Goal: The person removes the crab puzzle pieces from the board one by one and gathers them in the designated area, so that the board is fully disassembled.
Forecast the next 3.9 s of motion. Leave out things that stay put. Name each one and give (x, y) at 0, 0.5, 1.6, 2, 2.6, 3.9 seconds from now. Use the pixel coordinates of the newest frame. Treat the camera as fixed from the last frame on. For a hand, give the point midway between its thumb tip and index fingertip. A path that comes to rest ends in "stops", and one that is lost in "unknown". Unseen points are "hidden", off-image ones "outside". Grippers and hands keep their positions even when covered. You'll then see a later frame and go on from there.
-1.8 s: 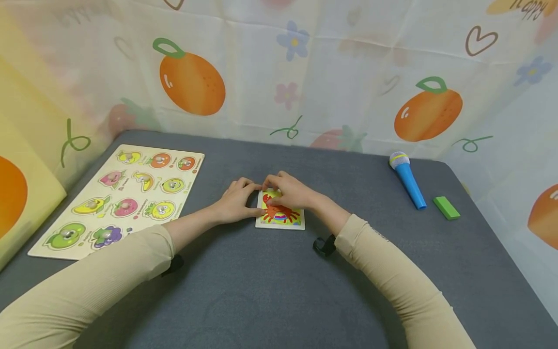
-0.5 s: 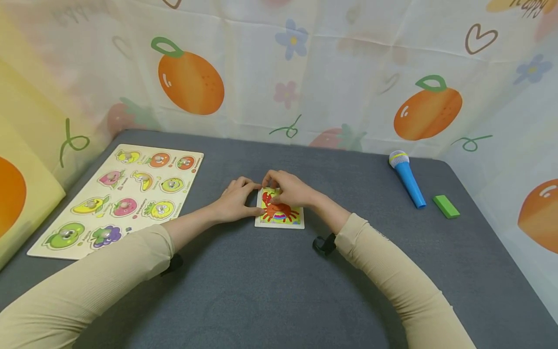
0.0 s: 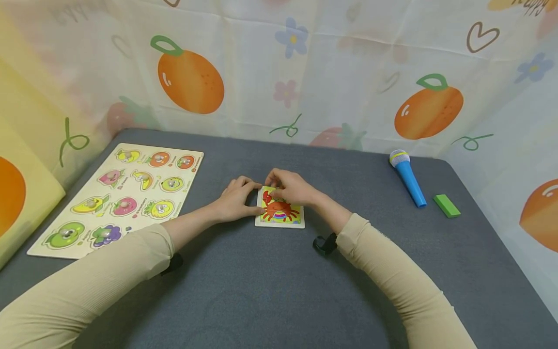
jigsaw piece with red crab claw: (268, 195) (269, 195) (284, 184) (301, 176) (321, 180) (323, 181)
right hand: (263, 189) (264, 187) (276, 177) (295, 169) (316, 175) (316, 172)

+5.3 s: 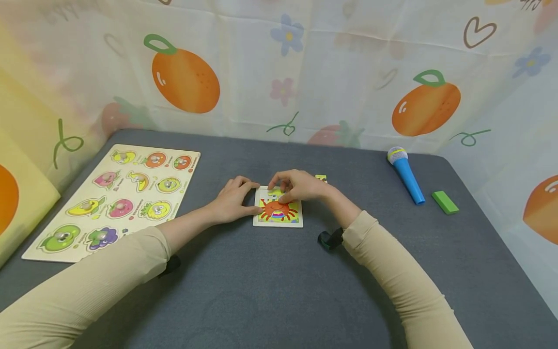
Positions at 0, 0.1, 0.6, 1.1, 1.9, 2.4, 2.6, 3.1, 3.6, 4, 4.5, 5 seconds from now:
jigsaw piece with crab eyes: (276, 195) (276, 195) (276, 195) (276, 195) (277, 194) (277, 193) (277, 193) (278, 193) (277, 192) (279, 192) (285, 184) (303, 175)
right hand: (269, 195) (268, 196) (267, 197) (268, 197) (267, 198) (267, 197) (267, 197) (269, 194) (271, 190) (271, 187) (278, 179) (296, 170)

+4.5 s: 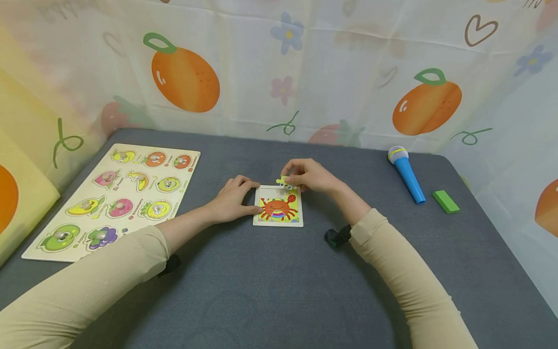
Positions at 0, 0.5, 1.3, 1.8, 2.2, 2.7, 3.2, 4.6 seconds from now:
jigsaw piece with crab eyes: (285, 183) (303, 174) (333, 170) (337, 174) stops
right hand: (278, 178) (297, 170) (329, 166) (333, 170) (333, 173) (333, 174) (333, 175) (330, 162)

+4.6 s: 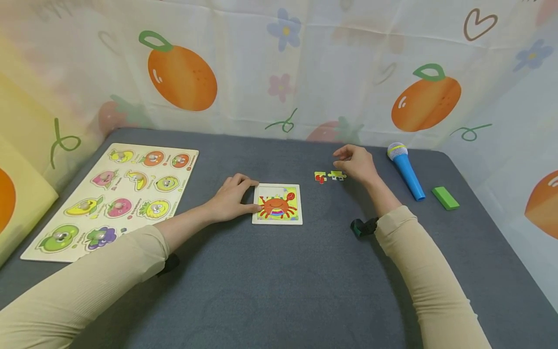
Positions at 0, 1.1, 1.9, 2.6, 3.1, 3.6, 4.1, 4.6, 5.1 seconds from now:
right hand: (329, 160) (287, 180) (280, 193) (280, 194) stops

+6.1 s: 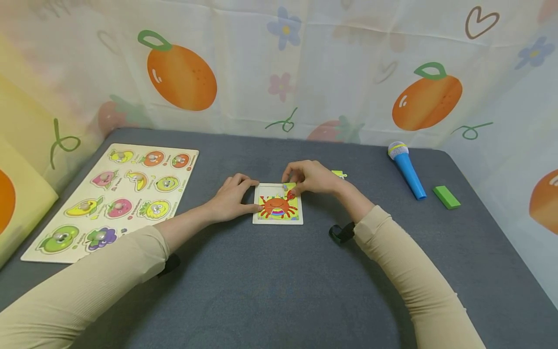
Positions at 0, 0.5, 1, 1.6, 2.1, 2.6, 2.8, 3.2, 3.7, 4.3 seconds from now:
jigsaw piece with red crab claw: (290, 191) (293, 186) (300, 181) (323, 168) (349, 168) (354, 176) stops
right hand: (281, 188) (285, 181) (294, 175) (316, 162) (341, 162) (349, 170) stops

